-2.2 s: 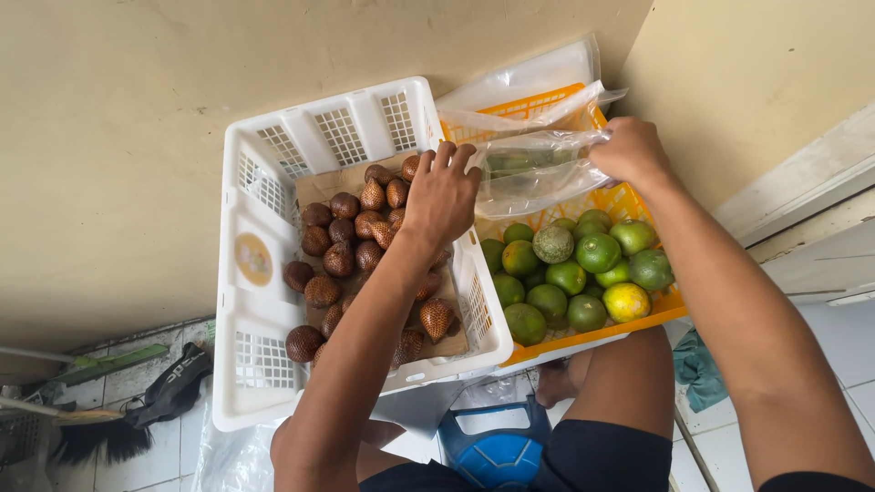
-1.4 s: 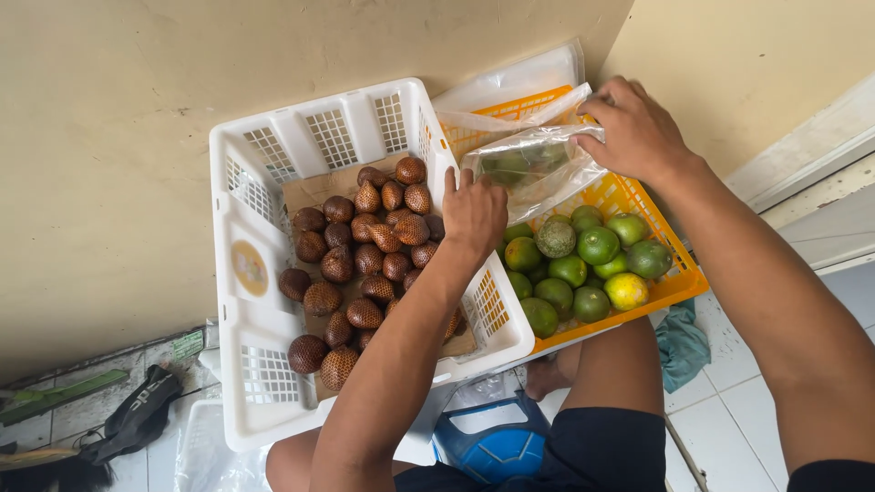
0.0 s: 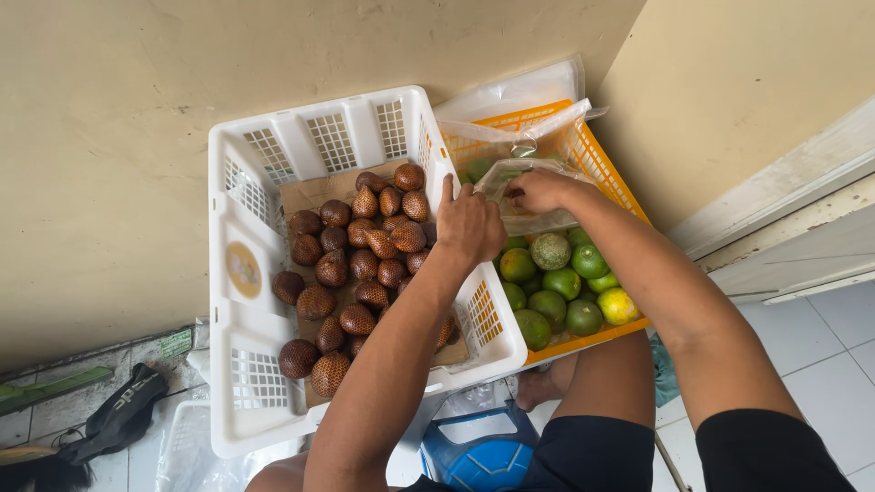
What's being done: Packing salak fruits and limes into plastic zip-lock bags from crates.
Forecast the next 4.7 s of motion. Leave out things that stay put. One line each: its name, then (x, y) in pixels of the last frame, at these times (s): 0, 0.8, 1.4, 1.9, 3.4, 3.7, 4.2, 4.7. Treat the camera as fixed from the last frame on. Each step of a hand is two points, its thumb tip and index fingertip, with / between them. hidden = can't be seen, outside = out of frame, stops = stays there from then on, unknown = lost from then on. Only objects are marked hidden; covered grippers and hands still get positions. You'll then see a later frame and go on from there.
pale speckled lime: (550, 251) (552, 244) (536, 195) (524, 207) stops
glossy green lime: (591, 260) (591, 260) (591, 260) (591, 260) (591, 260) (588, 255) (539, 194) hidden
right hand: (507, 201)/(507, 198) (541, 261)/(538, 225) (531, 212)/(523, 182) (529, 210)/(521, 199) (565, 226)/(574, 220) (585, 279)/(556, 231) (534, 210)/(518, 188) (507, 215)/(500, 204)

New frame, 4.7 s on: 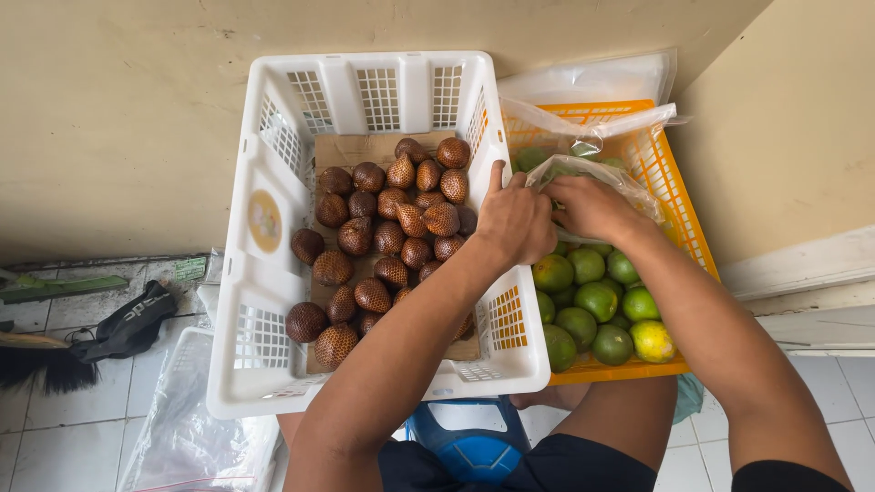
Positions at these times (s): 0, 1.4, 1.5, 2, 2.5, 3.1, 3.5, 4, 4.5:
yellow-green lime: (552, 272) (593, 223) (614, 190) (590, 188) (601, 201) (606, 198) (606, 198) hidden hidden
green lime: (585, 264) (585, 264) (585, 264) (585, 264) (585, 264) (585, 264) (579, 263) (599, 195) (572, 189)
right hand: (552, 216)/(547, 201) (599, 251)/(571, 206) (612, 213)/(598, 169) (576, 205)/(574, 182) (613, 200)/(598, 195) (553, 261)/(570, 244) (571, 280)/(578, 246) (596, 199)/(591, 170) (589, 190)/(584, 178)

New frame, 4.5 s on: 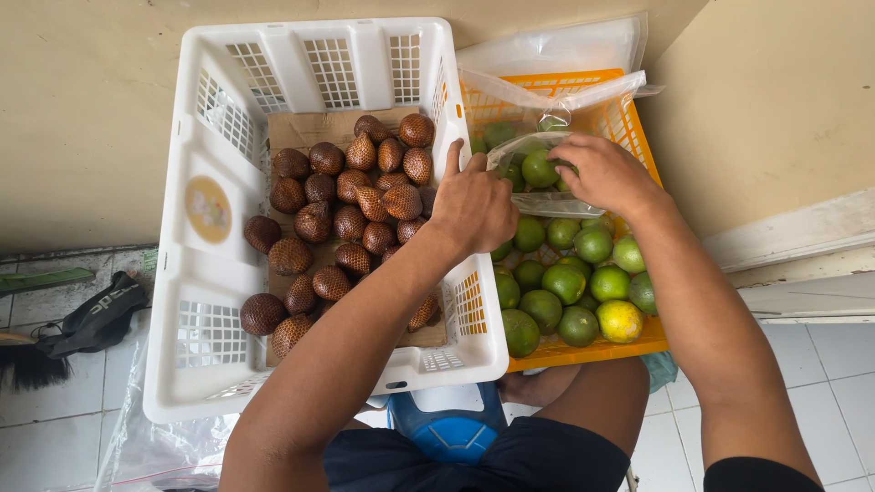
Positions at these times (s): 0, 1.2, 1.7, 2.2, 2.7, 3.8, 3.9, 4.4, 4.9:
clear plastic bag: (543, 178) (545, 175) (542, 175) (541, 177) (542, 175) (541, 178) (542, 176) (553, 177) (562, 175)
green lime: (540, 168) (548, 168) (549, 176) (551, 185) (558, 167) (540, 189) (538, 189) hidden hidden
right hand: (557, 170)/(552, 156) (542, 192)/(548, 148) (543, 205)/(549, 157) (546, 211)/(540, 171) (547, 190)/(551, 154) (541, 208)/(520, 184) (537, 205)/(519, 184) (527, 194)/(527, 168) (494, 197)/(493, 163)

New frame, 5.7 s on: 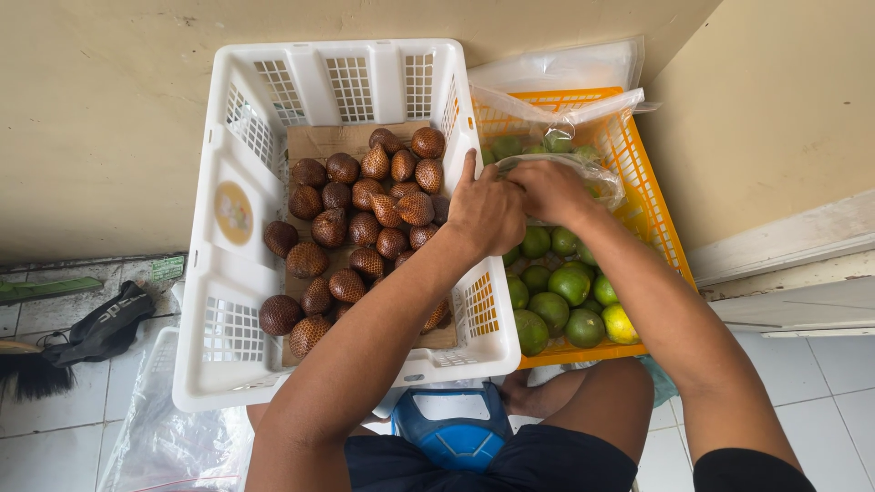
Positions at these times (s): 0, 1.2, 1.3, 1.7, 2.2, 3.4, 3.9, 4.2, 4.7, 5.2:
clear plastic bag: (571, 182) (553, 176) (557, 178) (556, 183) (555, 169) (565, 174) (568, 175) (566, 176) (565, 178) (554, 176)
dark green lime: (646, 294) (646, 294) (646, 294) (646, 294) (646, 294) (646, 294) (646, 294) (650, 297) (658, 284) (591, 169)
left hand: (515, 209)/(502, 213) (514, 205)/(502, 194) (514, 208)/(502, 194) (512, 209)/(500, 193) (505, 211)/(510, 176) (510, 169)/(509, 170) stops
right hand: (507, 190)/(513, 190) (579, 166)/(586, 165) (590, 165)/(594, 157) (607, 186)/(603, 178) (610, 151)/(606, 132) (637, 162)/(633, 144) (618, 274)/(628, 242) (649, 310)/(660, 279) (658, 315)/(664, 262) (579, 191)/(599, 143)

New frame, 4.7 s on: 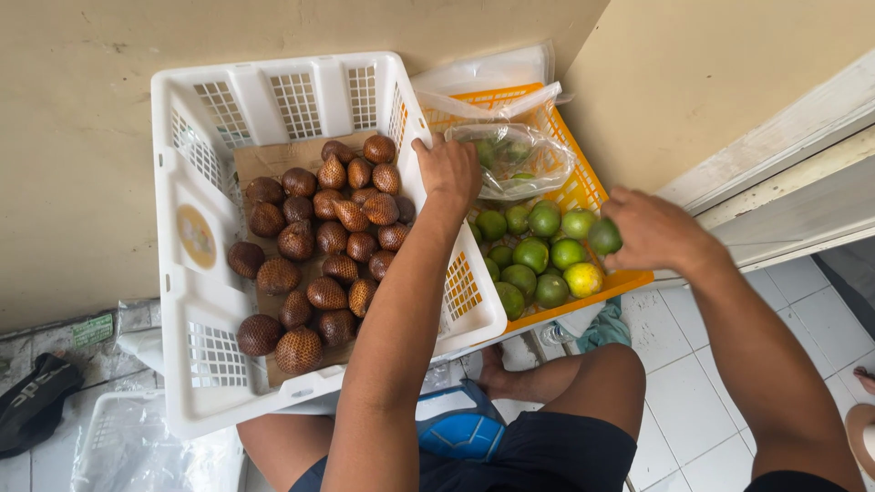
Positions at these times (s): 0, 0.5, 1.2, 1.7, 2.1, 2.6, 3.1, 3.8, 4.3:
dark green lime: (604, 236) (533, 149) (527, 179) (534, 165) (512, 161) (508, 164) (510, 170) stops
left hand: (464, 162)/(463, 165) (465, 161)/(463, 164) (466, 166)/(464, 167) (466, 164)/(465, 166) (465, 161)/(465, 163) (469, 160)/(466, 165) (466, 163)/(464, 169) (464, 162)/(448, 147) (466, 160)/(453, 147)
right hand: (610, 262)/(605, 218) (526, 170)/(534, 127) (547, 178)/(534, 172) (548, 177)/(532, 151) (512, 179)/(506, 148) (527, 166)/(523, 166) (515, 171)/(514, 172) (544, 165)/(548, 155) (551, 133)/(555, 121)

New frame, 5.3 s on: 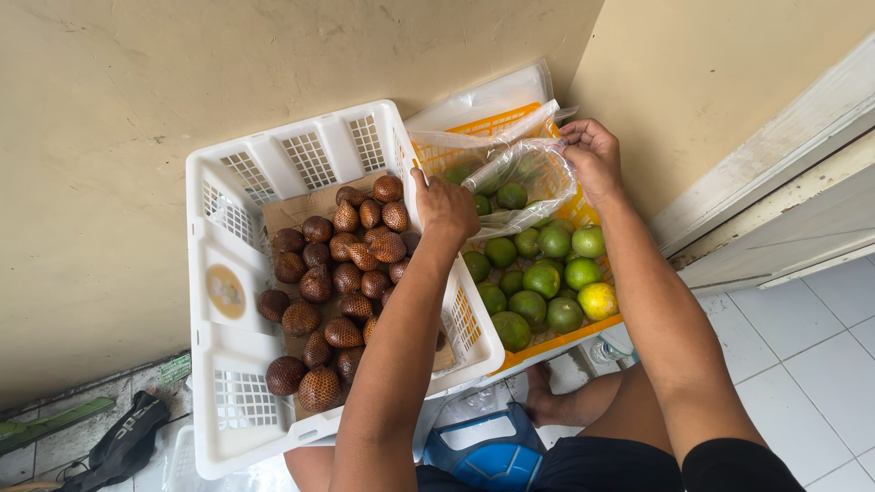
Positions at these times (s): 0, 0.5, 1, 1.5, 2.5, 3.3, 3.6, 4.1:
clear plastic bag: (520, 187) (520, 185) (518, 183) (510, 183) (507, 179) (511, 178) (511, 179) (513, 167)
dark green lime: (511, 197) (511, 197) (511, 197) (511, 197) (503, 220) stops
left hand: (463, 208)/(454, 205) (462, 204)/(458, 201) (474, 190)/(458, 181) (462, 184)/(457, 173) (432, 182)/(434, 173) (444, 195)/(443, 176) (437, 181)/(437, 165) (443, 162)/(444, 170)
right hand: (561, 148)/(562, 129) (563, 150)/(562, 132) (564, 150)/(561, 133) (560, 173)/(550, 128) (576, 151)/(575, 141) (572, 147)/(577, 114) (600, 143)/(595, 129) (594, 126)/(588, 135)

